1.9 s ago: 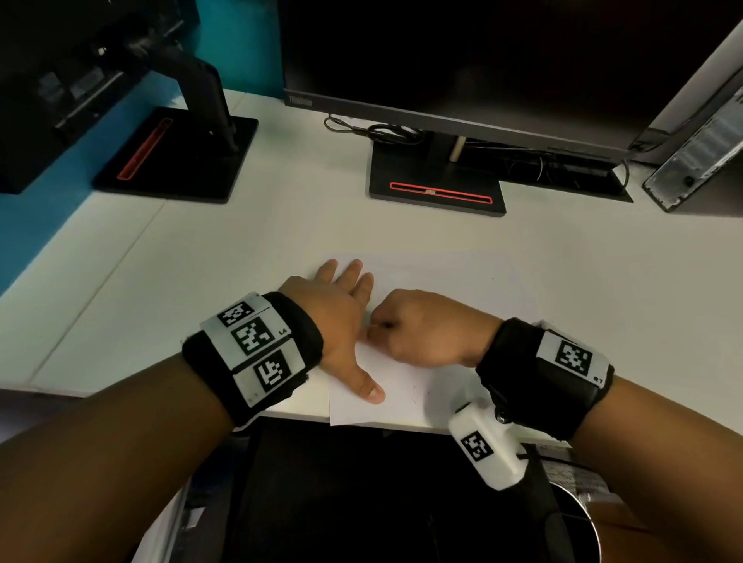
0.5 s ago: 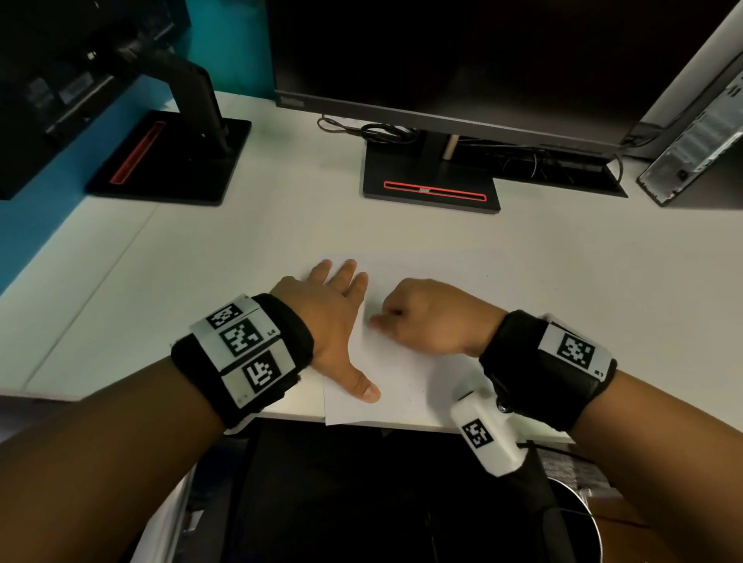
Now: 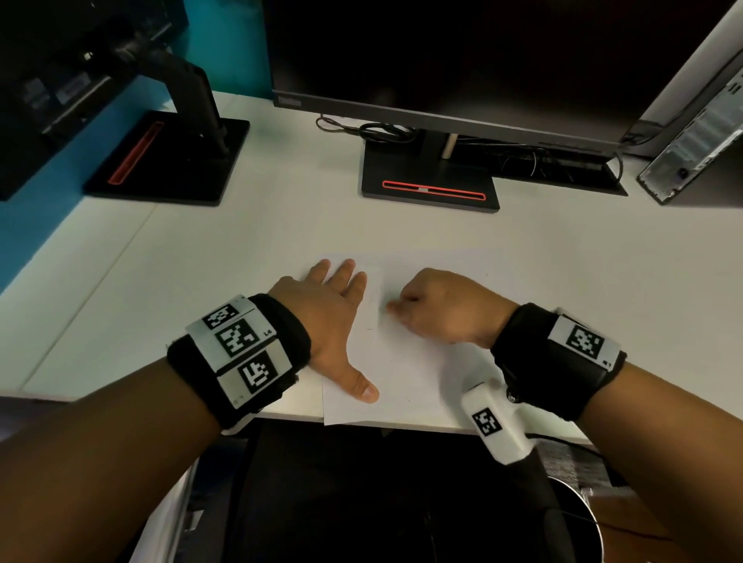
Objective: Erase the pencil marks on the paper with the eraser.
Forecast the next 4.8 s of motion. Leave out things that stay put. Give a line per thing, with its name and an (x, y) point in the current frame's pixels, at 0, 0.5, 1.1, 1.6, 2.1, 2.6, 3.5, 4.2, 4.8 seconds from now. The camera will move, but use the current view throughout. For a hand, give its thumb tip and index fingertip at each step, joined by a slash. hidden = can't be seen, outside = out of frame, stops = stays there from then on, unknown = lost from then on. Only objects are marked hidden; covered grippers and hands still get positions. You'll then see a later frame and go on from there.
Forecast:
right hand: (388, 302)/(422, 326) (392, 302)/(425, 326) (402, 304)/(436, 330) (402, 315)/(434, 337) (399, 291)/(427, 317) (397, 284)/(424, 310) (386, 277)/(418, 303) (372, 296)/(409, 313) (368, 287)/(406, 303)

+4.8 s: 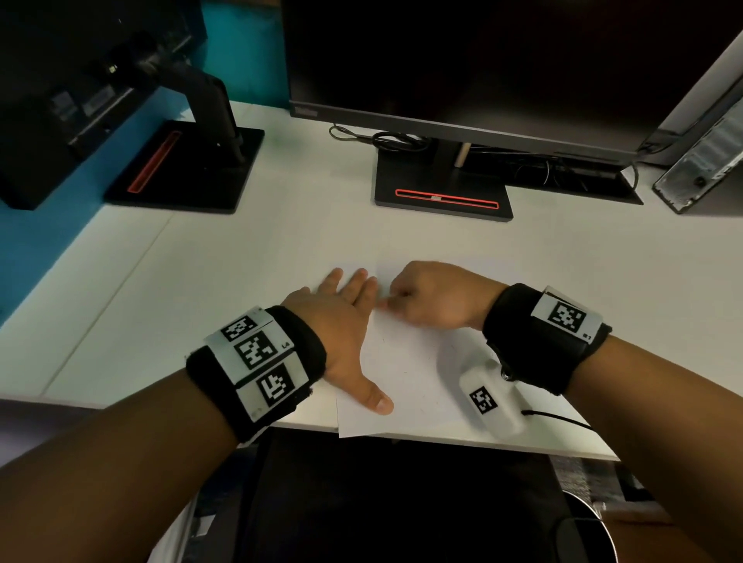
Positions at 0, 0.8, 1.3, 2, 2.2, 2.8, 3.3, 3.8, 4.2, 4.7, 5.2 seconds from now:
left hand: (386, 410)/(372, 282) (386, 410)/(370, 280) (387, 408)/(370, 280) (386, 409)/(369, 280) (387, 409)/(370, 280) (383, 320)/(371, 280) (396, 284)/(378, 261) (403, 293)/(406, 250) (406, 294)/(410, 263) stops
right hand: (382, 296)/(421, 313) (400, 279)/(432, 303) (379, 295)/(417, 315) (398, 300)/(435, 318) (411, 294)/(448, 312) (485, 289)/(508, 312) (527, 298)/(546, 321) (508, 296)/(530, 322) (436, 275)/(468, 296) (433, 278)/(460, 300) (425, 275)/(450, 297)

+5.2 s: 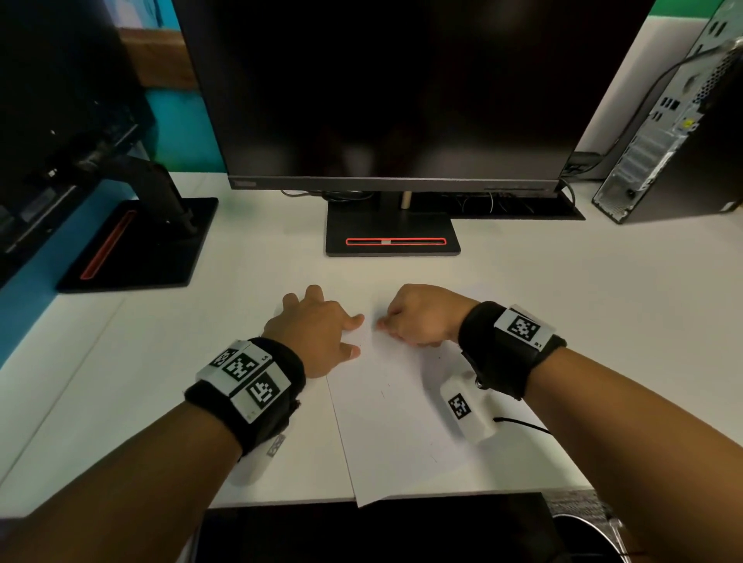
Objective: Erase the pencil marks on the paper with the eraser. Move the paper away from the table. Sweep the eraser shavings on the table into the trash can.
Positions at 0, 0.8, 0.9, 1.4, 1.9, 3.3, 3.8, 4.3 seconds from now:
white sheet of paper: (414, 384) (414, 384) (414, 384) (415, 307) (434, 233) (213, 308) (174, 352) (174, 352)
small white eraser: hidden hidden hidden hidden (537, 221) (240, 296) (185, 340) (185, 340)
left hand: (359, 346)/(358, 313) (358, 348)/(360, 312) (358, 348)/(359, 308) (355, 284)/(356, 274) (350, 206)/(345, 173) (111, 316)/(89, 280) (93, 403)/(39, 333) unknown
right hand: (376, 322)/(402, 342) (404, 345)/(431, 357) (415, 322)/(441, 341) (499, 276)/(504, 305) (534, 225)/(522, 243) (240, 296)/(256, 309) (193, 316)/(212, 314) unknown

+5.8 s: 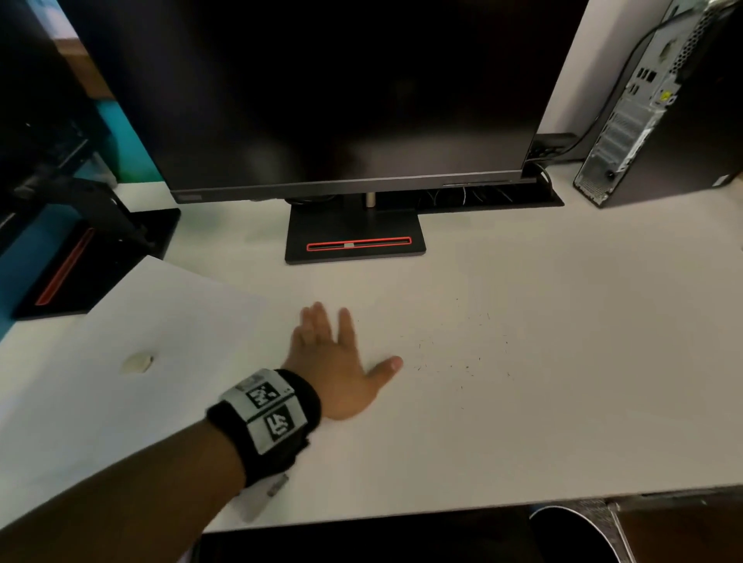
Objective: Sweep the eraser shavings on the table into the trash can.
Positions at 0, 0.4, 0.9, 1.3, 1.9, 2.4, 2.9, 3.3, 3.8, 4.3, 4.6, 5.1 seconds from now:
dark eraser shavings: (464, 360) (464, 360) hidden hidden hidden (509, 359) (509, 359) (520, 370) (534, 384) (549, 399) stops

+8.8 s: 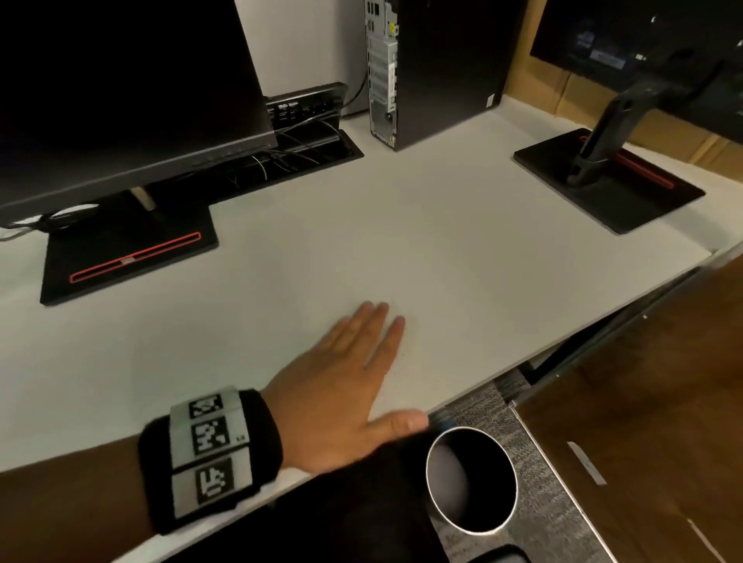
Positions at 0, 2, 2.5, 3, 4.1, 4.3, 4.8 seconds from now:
black trash can with silver rim: (471, 481) (471, 481) hidden hidden (490, 451) (495, 455) (484, 452)

